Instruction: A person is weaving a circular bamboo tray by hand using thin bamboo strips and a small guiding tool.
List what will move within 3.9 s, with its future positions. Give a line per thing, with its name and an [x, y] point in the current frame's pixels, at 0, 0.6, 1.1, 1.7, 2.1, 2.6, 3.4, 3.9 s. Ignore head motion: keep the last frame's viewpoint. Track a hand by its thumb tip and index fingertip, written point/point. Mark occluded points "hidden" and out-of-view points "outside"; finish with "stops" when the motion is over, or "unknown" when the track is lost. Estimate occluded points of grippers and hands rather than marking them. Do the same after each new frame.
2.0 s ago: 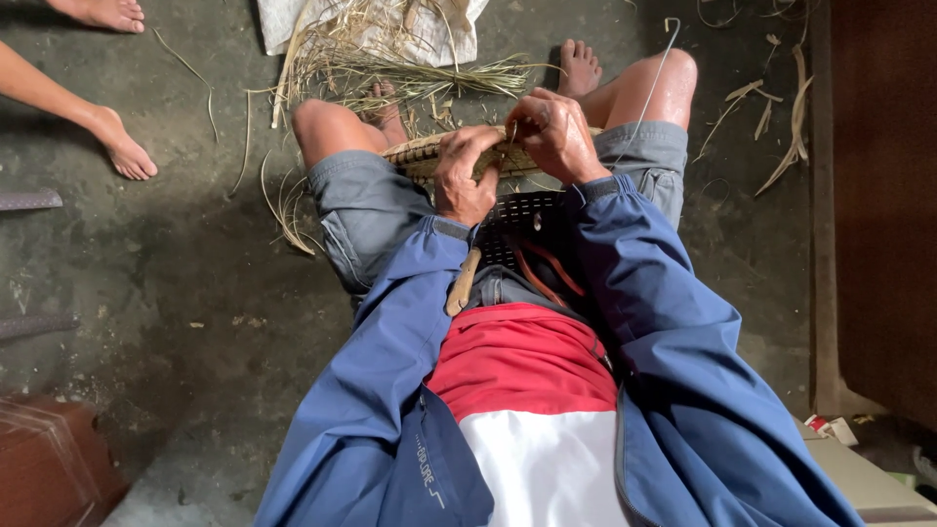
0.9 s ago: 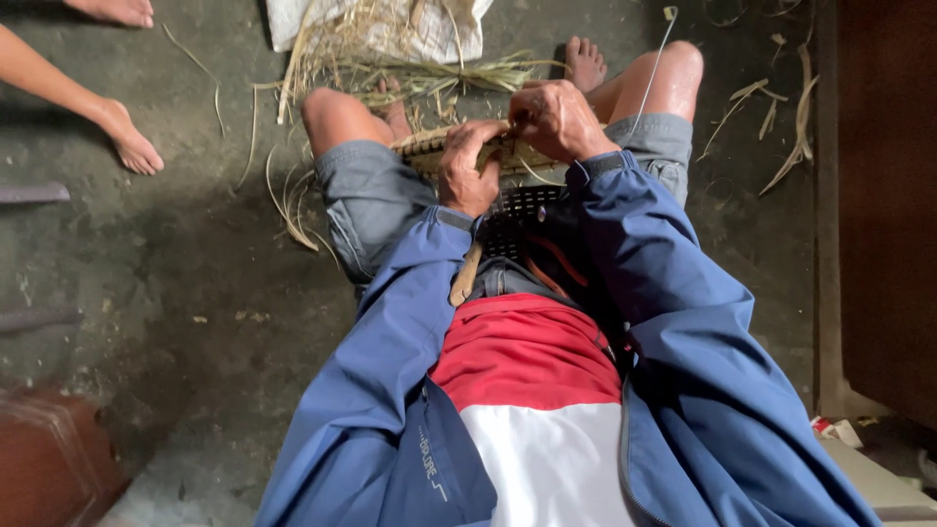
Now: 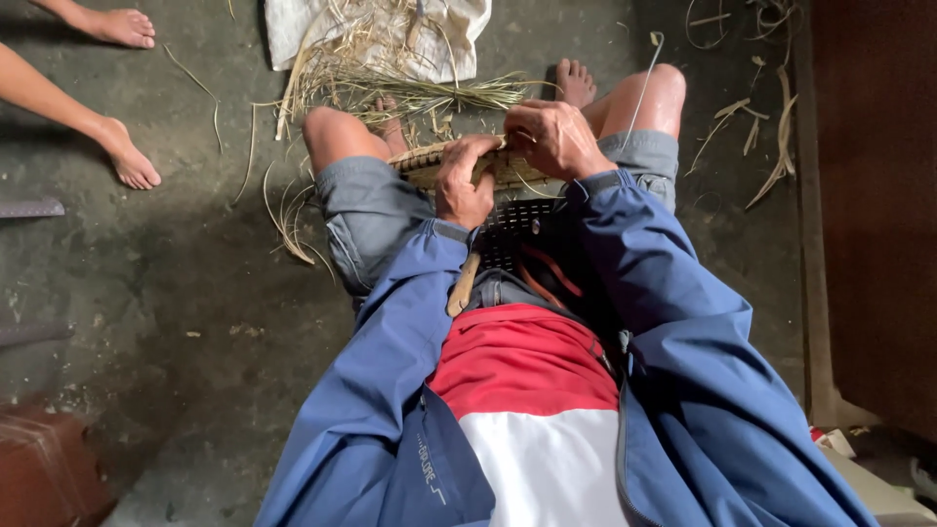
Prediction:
long thin bamboo binding strip: [631, 129] [634, 129] [630, 131] [688, 117] [681, 116] [682, 117] [682, 120] [683, 109]
left hand: [482, 169]/[497, 143] [481, 164]/[500, 140] [480, 164]/[497, 141] [496, 177]/[501, 170] [505, 169]/[515, 166] [489, 183]/[488, 187] [499, 175]/[504, 175] [499, 169]/[487, 175]
right hand: [512, 127]/[512, 133] [521, 126]/[516, 130] [512, 130]/[512, 137] [504, 172]/[520, 157] [523, 155]/[533, 153] [515, 162]/[525, 158] [512, 161]/[521, 158] [504, 167]/[512, 160]

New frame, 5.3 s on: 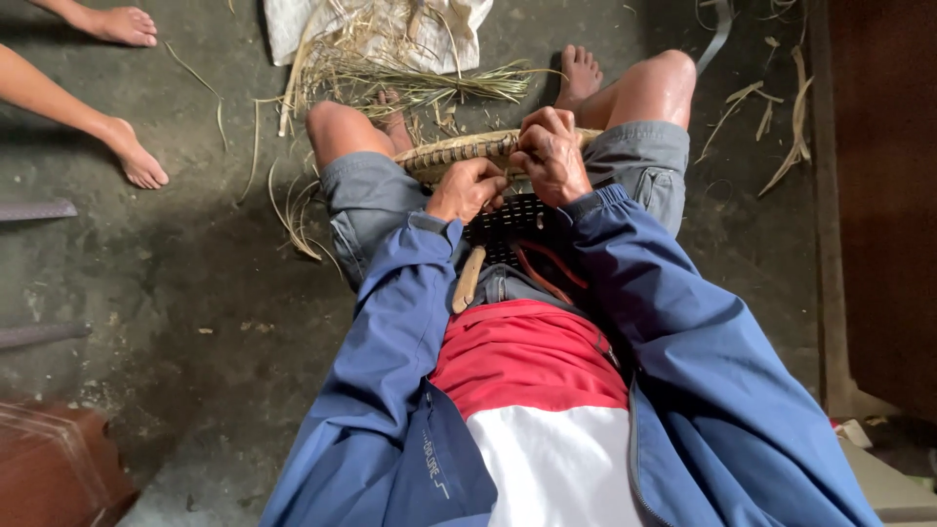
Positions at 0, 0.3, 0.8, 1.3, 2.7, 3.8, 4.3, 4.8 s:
long thin bamboo binding strip: [685, 91] [690, 103] [705, 117] [704, 117] [693, 124] [674, 110] [678, 113] [683, 112]
left hand: [506, 182]/[506, 182] [511, 170]/[514, 169] [501, 174]/[493, 153] [496, 161]/[498, 157] [484, 136]/[488, 136] [512, 132]/[517, 130] [501, 148]/[521, 117] [508, 157]/[509, 122]
right hand: [510, 155]/[520, 156] [515, 159]/[528, 157] [523, 142]/[528, 144] [508, 164]/[515, 159] [529, 154]/[537, 137] [524, 146]/[532, 140] [534, 140]/[536, 142] [522, 119]/[532, 123]

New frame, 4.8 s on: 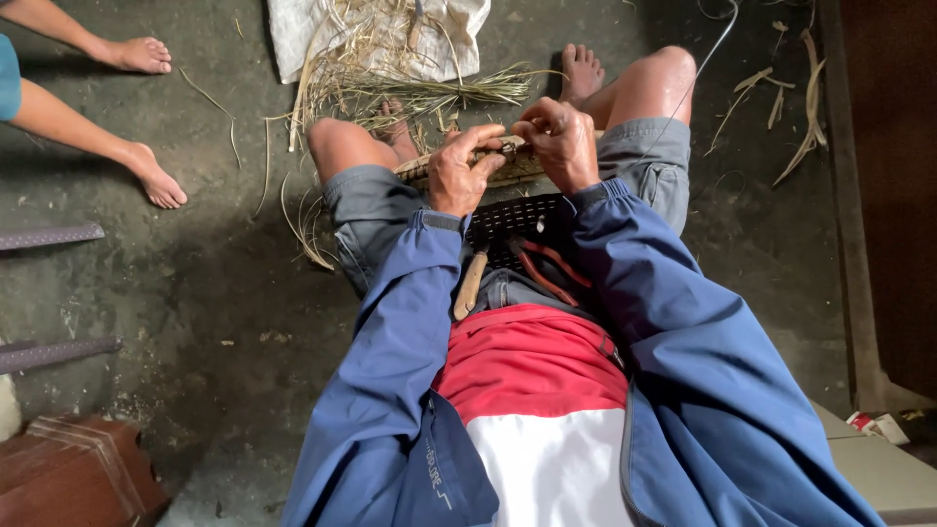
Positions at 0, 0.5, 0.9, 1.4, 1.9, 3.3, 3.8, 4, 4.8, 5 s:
round woven bamboo tray: [502, 162] [504, 160] [496, 157] [494, 158] [494, 155] [493, 135] [492, 137] [491, 139] [487, 130] [489, 132]
long thin bamboo binding strip: [676, 108] [678, 108] [672, 115] [681, 112] [677, 112] [565, 168] [566, 168] [567, 176] [575, 171] [577, 173]
left hand: [504, 161]/[502, 127] [491, 157]/[498, 123] [502, 147]/[491, 120] [489, 158]/[482, 115] [494, 153]/[480, 116] [504, 130]/[501, 135] [497, 128]/[495, 131] [495, 125]/[500, 130] [492, 137]/[492, 126] [491, 136]/[500, 133]
right hand: [515, 123]/[525, 126] [531, 133]/[519, 130] [524, 119]/[502, 133] [500, 122]/[511, 129] [508, 119]/[497, 128] [510, 126]/[501, 124] [516, 117]/[505, 124] [510, 122]/[504, 135] stops

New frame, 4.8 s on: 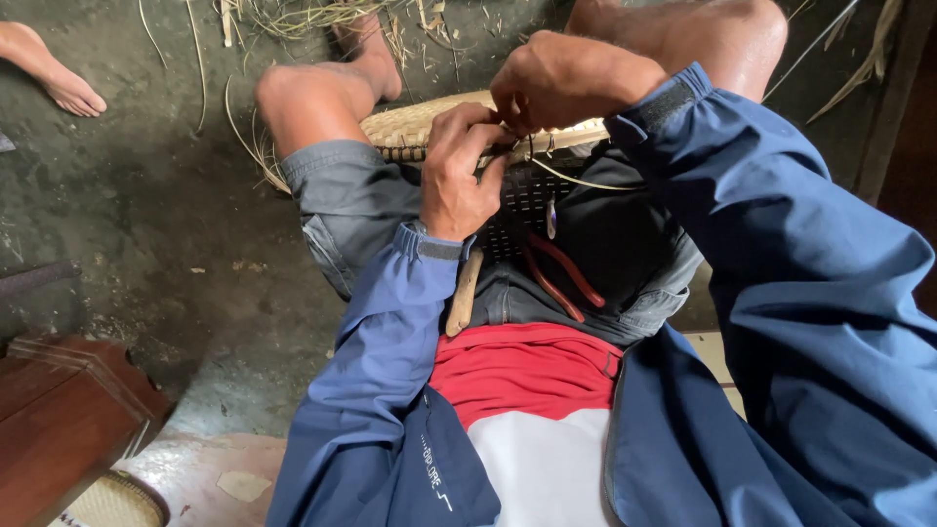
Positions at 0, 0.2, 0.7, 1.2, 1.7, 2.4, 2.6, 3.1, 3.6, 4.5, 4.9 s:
round woven bamboo tray: [495, 127] [497, 130] [497, 127] [504, 129] [504, 129] [510, 139] [510, 138] [510, 145] [508, 142] [510, 151] [511, 142]
long thin bamboo binding strip: [603, 186] [605, 187] [605, 187] [608, 186] [694, 150] [678, 167] [680, 168] [666, 191] [667, 185] [666, 178] [649, 189]
left hand: [502, 149]/[505, 138] [501, 148]/[514, 148] [517, 145]/[512, 135] [517, 141]/[517, 136] [508, 148]/[500, 147] [516, 153]/[519, 148] [511, 147]/[524, 138] [509, 147]/[523, 142] [512, 138]/[512, 138] [520, 149]/[523, 147] [507, 142]/[511, 128]
right hand: [526, 110]/[519, 125] [525, 111]/[522, 124] [533, 111]/[520, 122] [530, 118]/[517, 118] [540, 168]/[543, 163] [534, 161]/[538, 168] [538, 163]/[539, 162] [543, 162]/[538, 152] [536, 180]/[552, 154] [546, 164]/[548, 161] [515, 207]/[511, 200]

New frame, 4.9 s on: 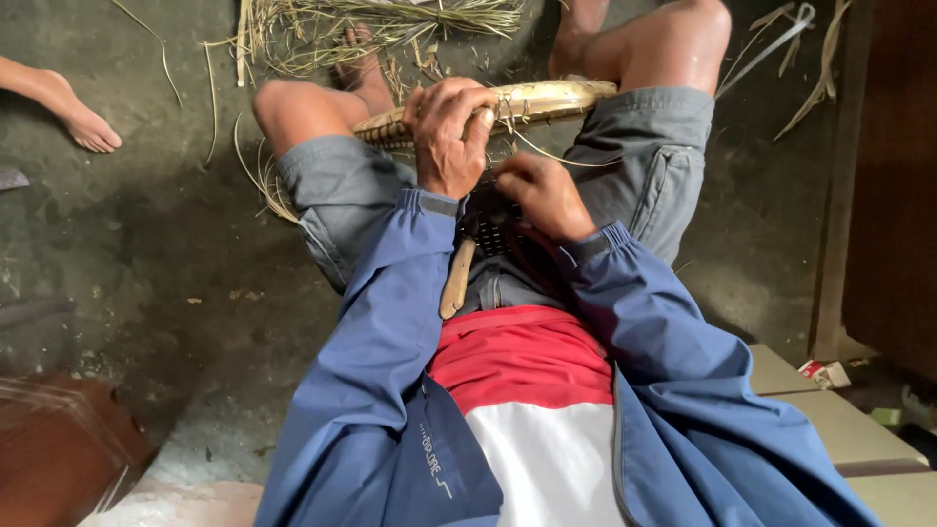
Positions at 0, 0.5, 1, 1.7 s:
long thin bamboo binding strip: [622, 158] [564, 115] [607, 78] [607, 79]
right hand: [501, 182]/[497, 178] [488, 125]/[488, 127] [492, 129]/[494, 126] [497, 134]/[497, 133]

